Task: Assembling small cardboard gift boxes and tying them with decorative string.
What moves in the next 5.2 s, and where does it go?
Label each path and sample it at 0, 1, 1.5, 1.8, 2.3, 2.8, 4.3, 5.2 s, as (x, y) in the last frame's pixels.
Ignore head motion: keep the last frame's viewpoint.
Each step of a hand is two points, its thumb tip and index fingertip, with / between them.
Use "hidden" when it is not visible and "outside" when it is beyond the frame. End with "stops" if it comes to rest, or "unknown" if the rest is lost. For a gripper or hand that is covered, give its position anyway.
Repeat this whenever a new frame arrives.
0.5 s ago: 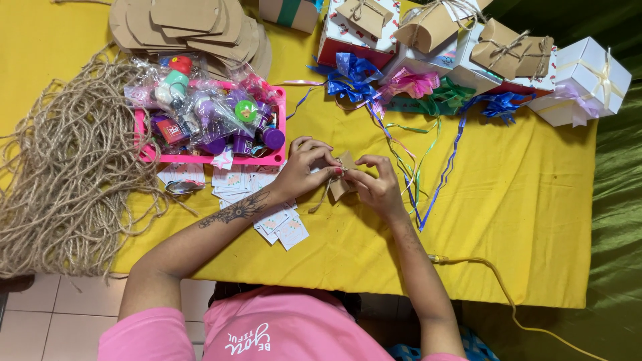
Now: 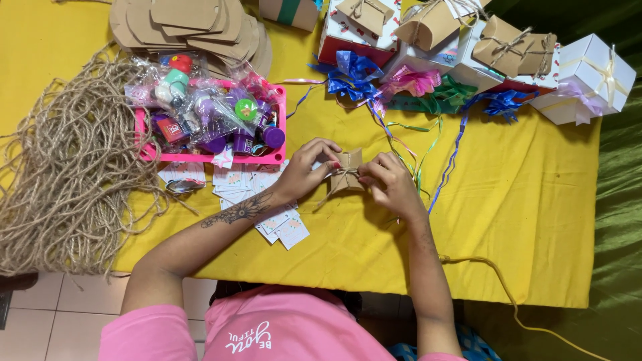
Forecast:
small brown cardboard gift box with twine bow and tag: (346, 172) (354, 159) (353, 157) (354, 157) (352, 158) (353, 157) (362, 141) (344, 124)
left hand: (340, 163)/(336, 161) (339, 161)/(341, 157) (335, 157)/(335, 158) (337, 155)/(338, 154) (339, 161)/(342, 153) (335, 156)/(337, 158) (337, 156)/(337, 126) (336, 155)/(324, 132)
right hand: (363, 177)/(362, 176) (373, 153)/(372, 149) (374, 153)/(373, 150) (375, 153)/(375, 149) (368, 155)/(369, 148) (372, 153)/(372, 149) (373, 153)/(385, 138) (352, 133)/(352, 120)

